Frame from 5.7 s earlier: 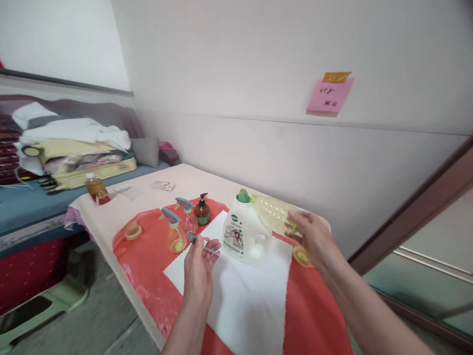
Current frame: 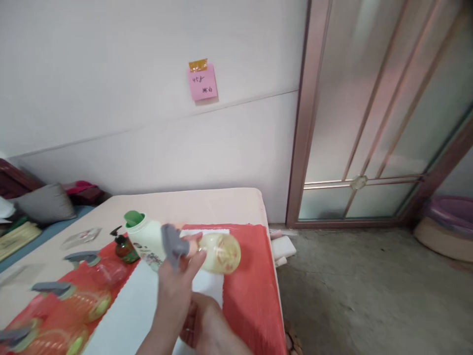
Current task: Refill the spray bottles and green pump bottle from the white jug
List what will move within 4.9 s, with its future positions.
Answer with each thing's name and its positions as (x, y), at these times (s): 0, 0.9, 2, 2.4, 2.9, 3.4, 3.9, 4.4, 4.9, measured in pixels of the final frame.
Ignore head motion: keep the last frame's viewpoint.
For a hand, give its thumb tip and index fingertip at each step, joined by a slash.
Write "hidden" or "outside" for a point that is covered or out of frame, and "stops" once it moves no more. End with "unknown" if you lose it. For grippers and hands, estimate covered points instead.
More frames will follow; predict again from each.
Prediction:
round yellow spray bottle: (220, 253) (144, 342) (161, 307) (147, 248) (132, 217) (109, 208) (108, 211) (172, 279) (159, 304)
gray trigger spray head with peach collar: (175, 246) (77, 332) (34, 344) (46, 335) (42, 336) (28, 344) (29, 344) (32, 343) (61, 327)
left hand: (205, 249)/(198, 239) (122, 308)/(131, 316) (67, 309)/(79, 314) (79, 301)/(94, 306) (81, 299)/(96, 304) (73, 303)/(89, 307) (75, 303)/(89, 308) (65, 304)/(84, 306) (92, 297)/(110, 300)
right hand: (190, 290)/(182, 303) (177, 302)/(156, 328) (175, 313)/(184, 282) (165, 247)/(175, 227) (137, 212)/(151, 191) (107, 206)/(125, 179) (110, 211)/(130, 181) (189, 271)/(195, 258) (173, 306)/(185, 278)

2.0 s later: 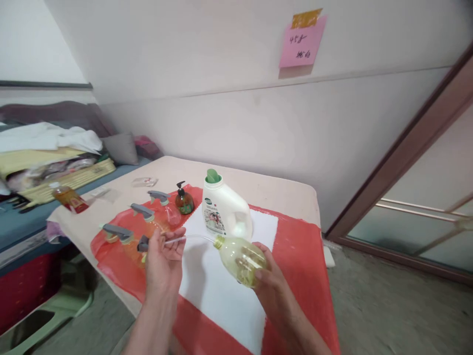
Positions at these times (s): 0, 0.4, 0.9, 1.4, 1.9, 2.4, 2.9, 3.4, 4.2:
round yellow spray bottle: (242, 260) (246, 204) (227, 170) (207, 156) (210, 158) (246, 240) (237, 256) (234, 262) (221, 267)
gray trigger spray head with peach collar: (146, 245) (153, 242) (152, 241) (144, 243) (145, 243) (144, 243) (162, 241) (190, 241) (180, 241)
left hand: (160, 229)/(168, 237) (169, 227)/(177, 235) (171, 226)/(180, 234) (167, 227)/(176, 235) (168, 227)/(176, 236) (159, 225)/(170, 232) (179, 228)/(189, 235) (204, 233)/(215, 236) (201, 235)/(206, 243)
right hand: (255, 270)/(254, 247) (261, 209)/(264, 194) (230, 168)/(239, 152) (205, 154)/(217, 133) (210, 159)/(225, 136) (264, 240)/(262, 230) (249, 263)/(251, 244) (238, 282)/(250, 249) (227, 281)/(237, 253)

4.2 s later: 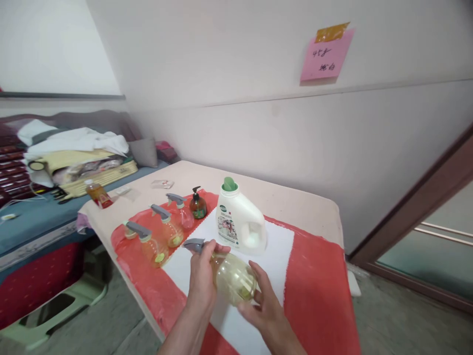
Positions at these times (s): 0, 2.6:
round yellow spray bottle: (234, 277) (202, 263)
left hand: (216, 241)/(220, 250) (216, 310)/(204, 297)
right hand: (240, 293)/(250, 264) (261, 270)/(261, 266)

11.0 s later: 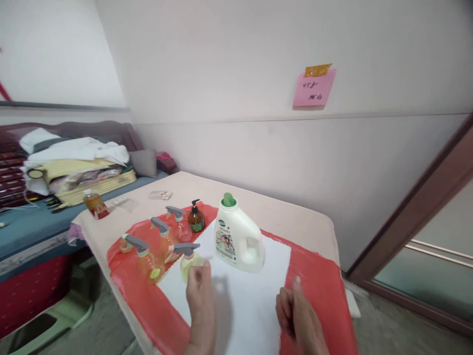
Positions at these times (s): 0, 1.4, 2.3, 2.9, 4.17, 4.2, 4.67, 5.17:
round yellow spray bottle: (191, 268) (244, 296) (245, 296) (227, 300) stops
gray trigger spray head with peach collar: (186, 249) (210, 258) (163, 255) (172, 248) (183, 247) stops
white jug with green spout: (237, 237) (237, 237) (237, 237) (237, 237) hidden hidden hidden (348, 317)
left hand: (206, 261)/(207, 278) (223, 258)/(230, 265) (180, 246)/(184, 250) (191, 243)/(192, 248) (199, 245)/(201, 251) stops

